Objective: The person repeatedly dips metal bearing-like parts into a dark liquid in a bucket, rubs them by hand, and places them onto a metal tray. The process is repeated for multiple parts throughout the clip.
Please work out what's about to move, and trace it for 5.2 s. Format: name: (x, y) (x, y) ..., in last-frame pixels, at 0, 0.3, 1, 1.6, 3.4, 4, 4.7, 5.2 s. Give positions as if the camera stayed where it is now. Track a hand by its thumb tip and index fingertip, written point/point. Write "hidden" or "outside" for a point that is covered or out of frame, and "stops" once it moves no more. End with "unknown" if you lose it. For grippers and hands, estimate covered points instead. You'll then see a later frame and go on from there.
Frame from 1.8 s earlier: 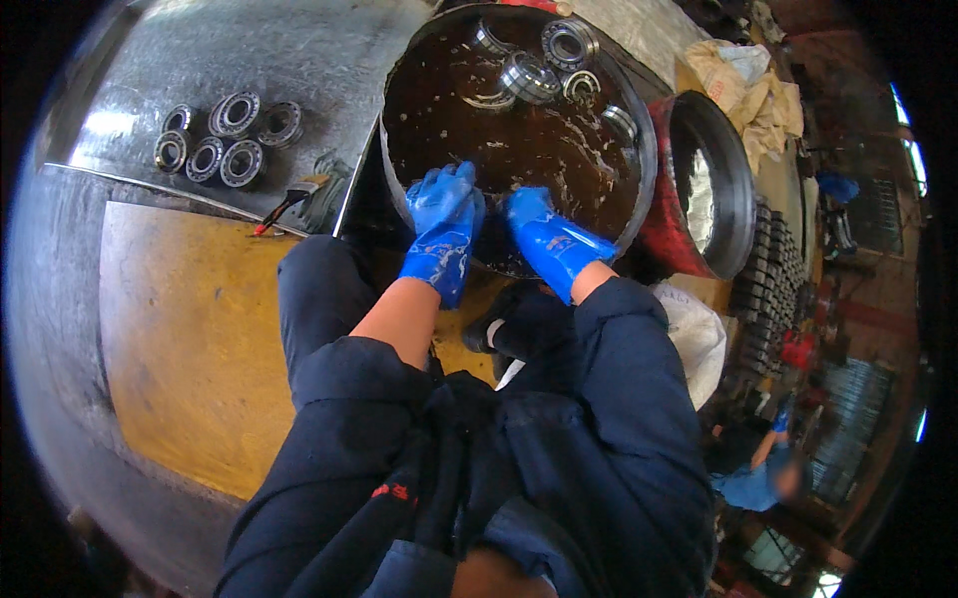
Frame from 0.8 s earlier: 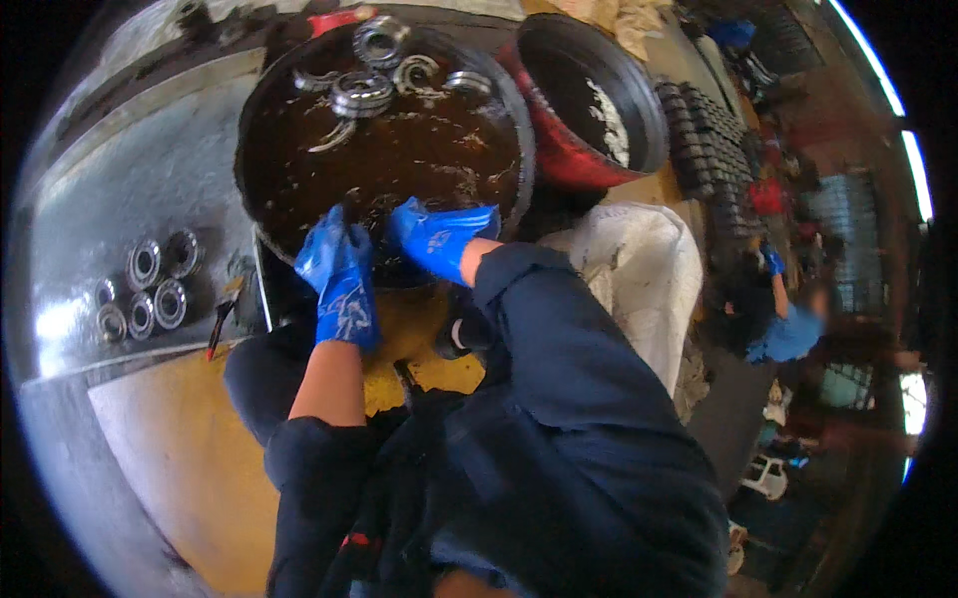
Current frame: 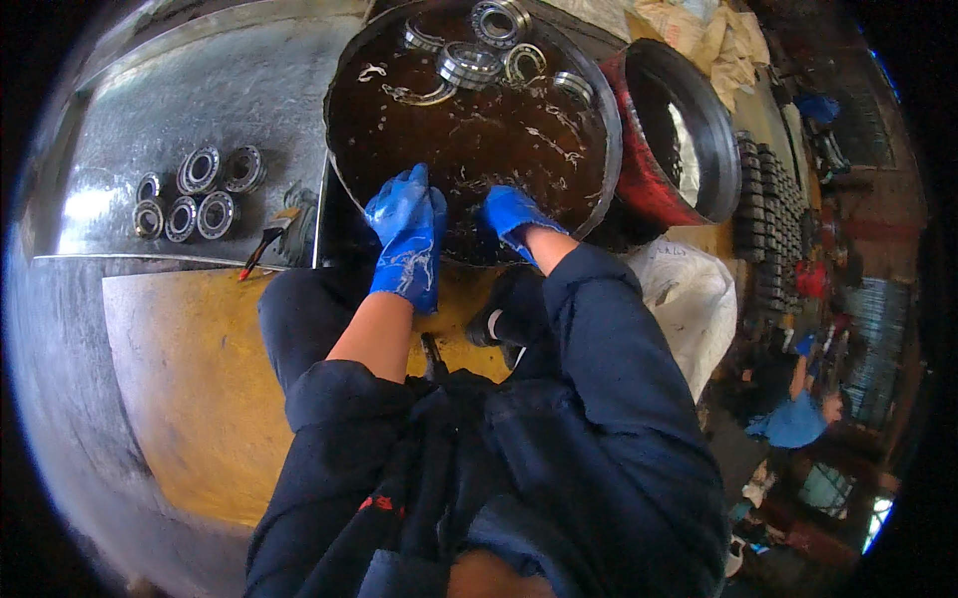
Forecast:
right hand: (484, 216)/(487, 204) (469, 217)/(473, 207) (464, 229)/(467, 220) (480, 245)/(478, 234) (476, 227)/(471, 212) (463, 217)/(469, 212) (462, 205)/(474, 199) (467, 221)/(469, 208)

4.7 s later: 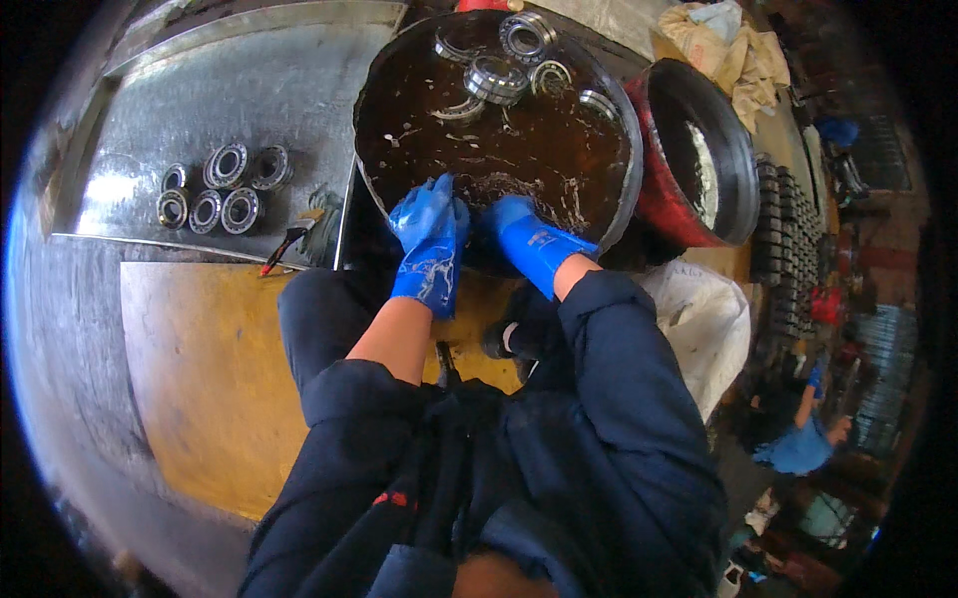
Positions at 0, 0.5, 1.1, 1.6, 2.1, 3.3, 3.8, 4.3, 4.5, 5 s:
steel roller bearing: hidden hidden hidden (515, 177) (538, 163) (506, 174) (502, 173) (496, 169) (493, 171) (500, 175)
left hand: (454, 200)/(447, 179) (441, 201)/(435, 180) (438, 201)/(432, 179) (434, 200)/(427, 185) (432, 204)/(424, 187) (460, 159)/(464, 126) (455, 111)/(495, 131) (452, 116)/(491, 128) (451, 121)/(480, 128) (456, 156)/(463, 136)
right hand: (478, 216)/(490, 210) (482, 231)/(485, 219) (478, 213)/(486, 207) (532, 183)/(528, 181) (543, 167)/(538, 169) (519, 173)/(527, 161) (536, 171)/(524, 160) (550, 151)/(525, 148) (544, 151)/(523, 147) (542, 151)/(529, 144)

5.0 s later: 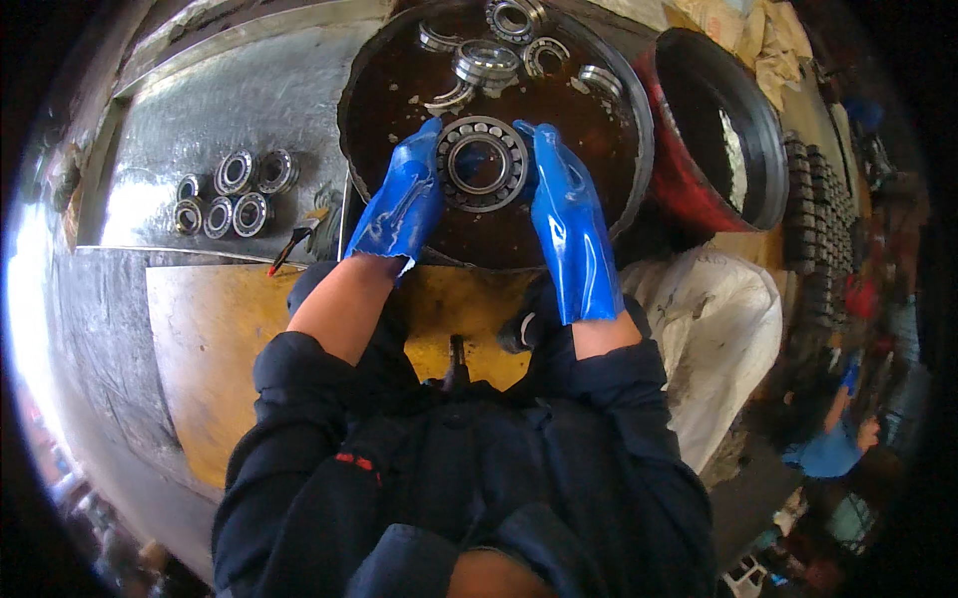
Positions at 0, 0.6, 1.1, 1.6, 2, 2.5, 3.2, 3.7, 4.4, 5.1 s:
steel roller bearing: (482, 163) (493, 150) (488, 143) (492, 145) (510, 174) (277, 170) (228, 190) (202, 202) stops
left hand: (448, 145)/(456, 125) (492, 132)/(491, 119) (486, 125)/(485, 110) (496, 127)/(492, 112) (484, 146)/(493, 146) (243, 193)/(251, 163) (306, 114)/(309, 96) (445, 209)/(439, 189) (438, 209)/(441, 194) (446, 204)/(448, 190)
right hand: (533, 135)/(524, 129) (545, 118)/(531, 120) (551, 119)/(537, 120) (552, 121)/(538, 120) (543, 143)/(527, 145) (520, 130)/(505, 129) (462, 188)/(466, 180) (504, 221)/(519, 204) (583, 189)/(585, 169) (594, 210)/(597, 198)

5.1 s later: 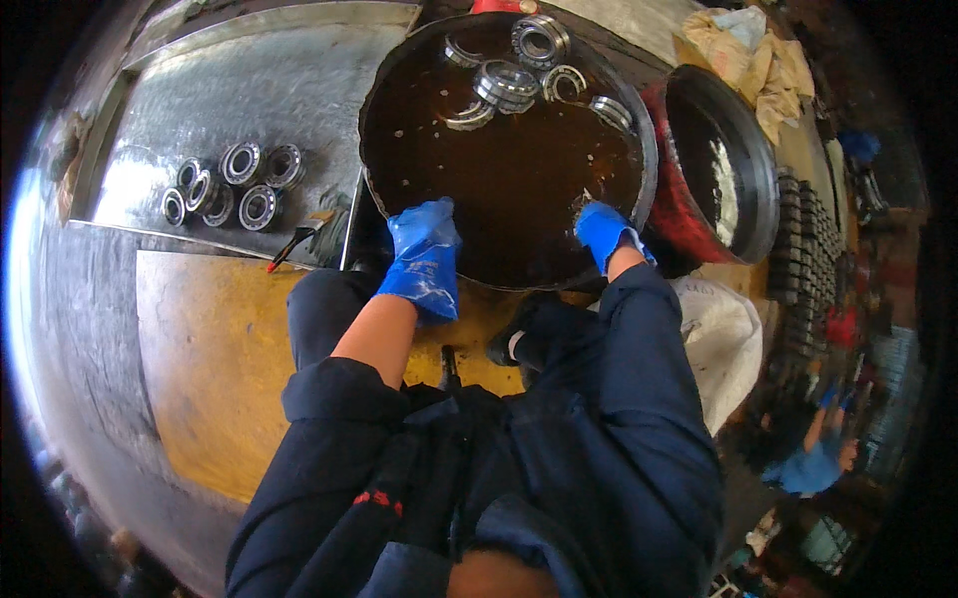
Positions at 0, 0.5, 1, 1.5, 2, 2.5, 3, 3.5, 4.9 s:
right hand: (579, 232)/(582, 220) (534, 214)/(538, 207) (491, 209)/(479, 202) (482, 214)/(506, 193) (483, 204)/(518, 187) (473, 202)/(482, 206) (492, 236)/(497, 216) (489, 216)/(498, 216) (500, 226)/(496, 206)

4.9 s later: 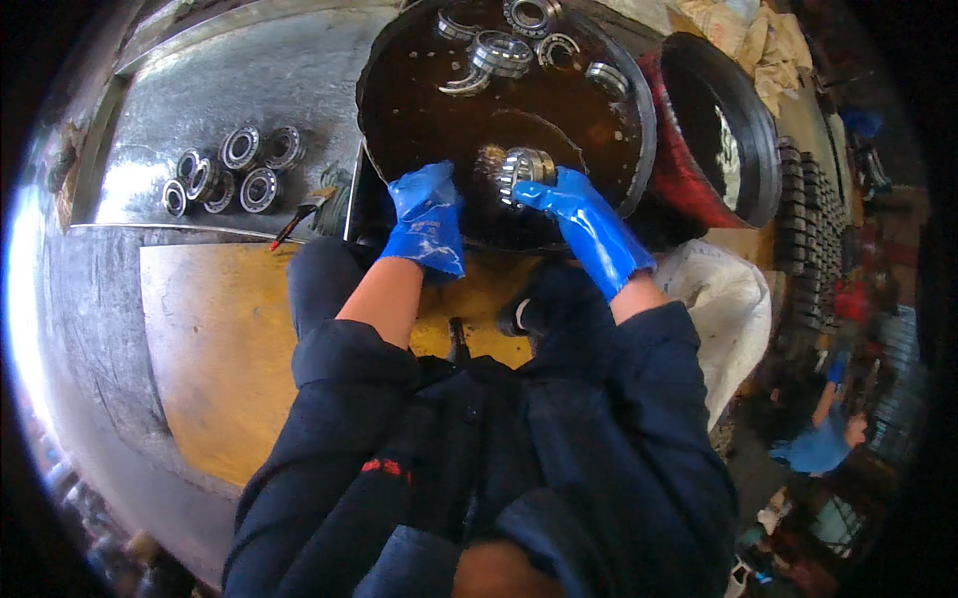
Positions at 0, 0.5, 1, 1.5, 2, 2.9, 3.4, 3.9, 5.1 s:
left hand: (447, 193)/(444, 174) (493, 178)/(497, 177) (485, 203)/(487, 190) (473, 212)/(463, 206) (438, 184)/(437, 174) (453, 176)/(451, 167) (461, 170)/(466, 162) (465, 176)/(467, 165) (460, 169)/(467, 162)
right hand: (517, 185)/(512, 167) (501, 197)/(506, 184) (484, 205)/(496, 197) (503, 207)/(508, 202) (484, 242)/(495, 205) (518, 181)/(525, 179) (519, 181)/(527, 176) (527, 186)/(538, 181) (532, 177)/(539, 180)

